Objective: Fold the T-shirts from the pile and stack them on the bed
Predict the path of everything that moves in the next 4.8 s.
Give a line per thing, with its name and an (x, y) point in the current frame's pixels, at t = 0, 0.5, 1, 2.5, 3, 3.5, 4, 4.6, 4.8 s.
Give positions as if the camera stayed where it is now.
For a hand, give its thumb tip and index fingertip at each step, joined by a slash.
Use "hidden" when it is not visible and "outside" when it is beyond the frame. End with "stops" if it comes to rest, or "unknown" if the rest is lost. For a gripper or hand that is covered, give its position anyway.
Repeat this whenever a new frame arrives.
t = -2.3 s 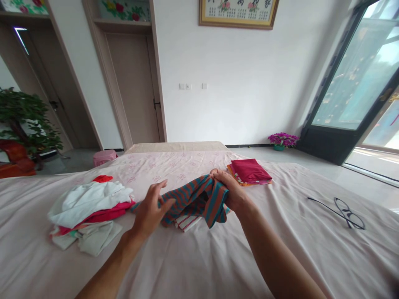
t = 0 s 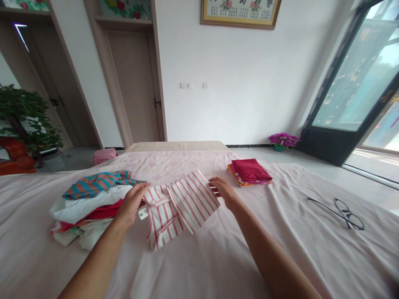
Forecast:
white T-shirt with red stripes: (181, 208) (177, 217) (177, 209) (104, 182) (96, 187) stops
dark red T-shirt with white lettering: (251, 170) (251, 170) (251, 170) (251, 170) (255, 169) (239, 170) (187, 206) (195, 199) (196, 201)
left hand: (151, 187)/(150, 186) (159, 212)/(160, 210) (143, 193)/(140, 185) (115, 183)/(110, 177) (160, 207)/(161, 200) (160, 208)/(162, 200) (159, 205)/(162, 201) (162, 207)/(166, 200) (166, 205)/(170, 199)
right hand: (211, 183)/(209, 183) (189, 218)/(188, 215) unknown

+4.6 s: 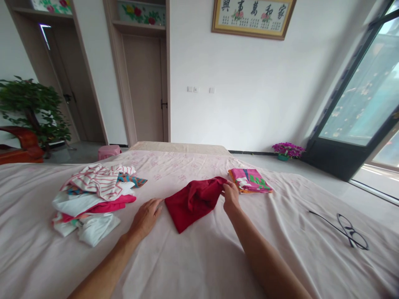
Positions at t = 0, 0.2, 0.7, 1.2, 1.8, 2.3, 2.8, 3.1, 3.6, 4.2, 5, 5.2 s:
dark red T-shirt with white lettering: (193, 202) (194, 204) (194, 201) (179, 207) (186, 201) (178, 214) (178, 217) (124, 173) (106, 184) (101, 184) stops
magenta printed T-shirt: (251, 179) (251, 179) (251, 179) (251, 179) (251, 179) (251, 179) (251, 179) (251, 179) (251, 179) (252, 177) (186, 204) (187, 201)
left hand: (160, 207)/(165, 200) (164, 204)/(168, 199) (170, 205)/(172, 205) (138, 191)/(141, 192) (174, 206)/(175, 206) (155, 183)/(154, 182) (162, 178)/(162, 177) (93, 137)/(89, 136) (118, 182)/(113, 178) (156, 205)/(159, 198) stops
right hand: (224, 186)/(222, 182) (229, 188)/(227, 181) (217, 190)/(214, 190) (223, 184)/(226, 188) (221, 179)/(225, 185) (222, 175)/(222, 181) (220, 181)/(217, 182) (220, 188)/(218, 187) (225, 194)/(221, 188) (245, 184)/(244, 183) (201, 209)/(197, 196) (194, 208)/(193, 208)

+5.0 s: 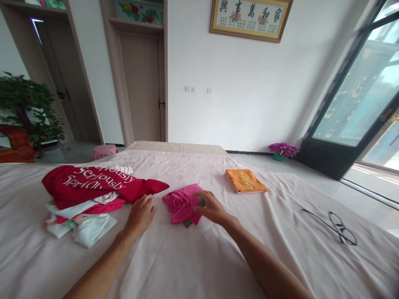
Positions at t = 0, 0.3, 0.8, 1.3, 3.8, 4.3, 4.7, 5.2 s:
magenta printed T-shirt: (184, 203) (185, 201) (201, 198) (204, 197) (111, 185) (102, 185) stops
orange T-shirt: (246, 180) (246, 180) (246, 180) (246, 180) (246, 180) (252, 174) (232, 170) (186, 212)
left hand: (153, 205)/(156, 198) (153, 206)/(156, 198) (154, 204)/(158, 198) (174, 209)/(179, 202) (108, 185)/(108, 173) (143, 207)/(151, 195) (143, 209)/(150, 201) (142, 209)/(149, 203)
right hand: (198, 209)/(195, 195) (192, 207)/(191, 207) (234, 184)/(235, 177) (199, 202)/(200, 205) (234, 191)/(236, 184) (240, 185)/(239, 187) (236, 167)/(234, 169) (201, 224)/(195, 207)

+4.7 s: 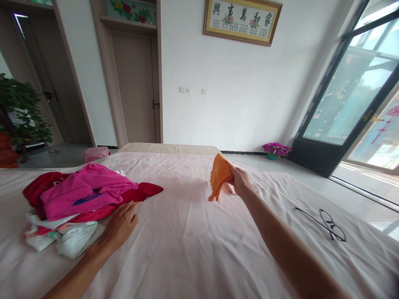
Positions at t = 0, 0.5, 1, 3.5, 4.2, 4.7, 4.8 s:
orange T-shirt: (221, 175) (179, 218) (194, 204) (205, 210) (133, 195) (82, 186) (85, 183)
left hand: (135, 215)/(142, 205) (134, 215)/(142, 209) (133, 215)/(140, 208) (189, 190)/(187, 192) unknown
right hand: (230, 168)/(228, 170) (195, 229)/(189, 211) (225, 175)/(224, 173) unknown

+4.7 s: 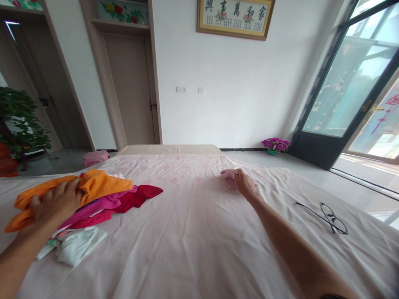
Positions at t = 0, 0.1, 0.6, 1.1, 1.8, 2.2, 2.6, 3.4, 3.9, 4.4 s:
pale pink T-shirt with black print: (233, 179) (232, 179) (186, 184) (174, 216) (182, 213) (181, 232) (176, 227) (131, 160) (100, 178) (88, 180)
left hand: (87, 176)/(88, 170) (96, 180)/(98, 173) (161, 197)/(166, 197) (154, 205)/(152, 212) (148, 200)/(151, 200) (164, 231)/(165, 229) (147, 194)/(150, 196) (110, 136)/(105, 130) (76, 191)/(83, 181) (135, 215)/(141, 205)
right hand: (238, 175)/(236, 175) (236, 168)/(233, 168) (211, 159)/(207, 164) (191, 219)/(190, 208) (223, 191)/(218, 187) (208, 214)/(207, 208) (209, 187)/(210, 192) (210, 186)/(208, 187) (208, 202)/(207, 196) (208, 202)/(207, 196)

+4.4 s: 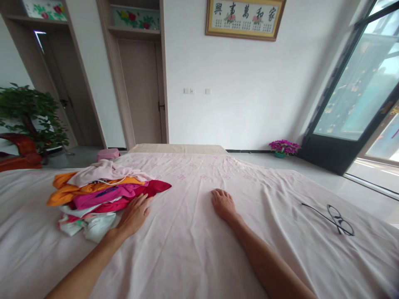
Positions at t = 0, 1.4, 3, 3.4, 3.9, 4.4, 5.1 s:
magenta printed T-shirt: (105, 196) (105, 196) (105, 196) (105, 196) (105, 196) (91, 186) (95, 188)
orange T-shirt: (69, 191) (69, 191) (69, 191) (69, 191) (69, 191) (83, 176) (83, 175)
pale pink T-shirt with black print: (109, 173) (109, 173) hidden (166, 195) (162, 193) (181, 197) (175, 201)
right hand: (214, 198)/(213, 192) (214, 197)/(212, 192) (215, 198)/(212, 192) (215, 198)/(212, 192) (182, 210)/(174, 205) (216, 200)/(206, 197) (208, 185)/(207, 187)

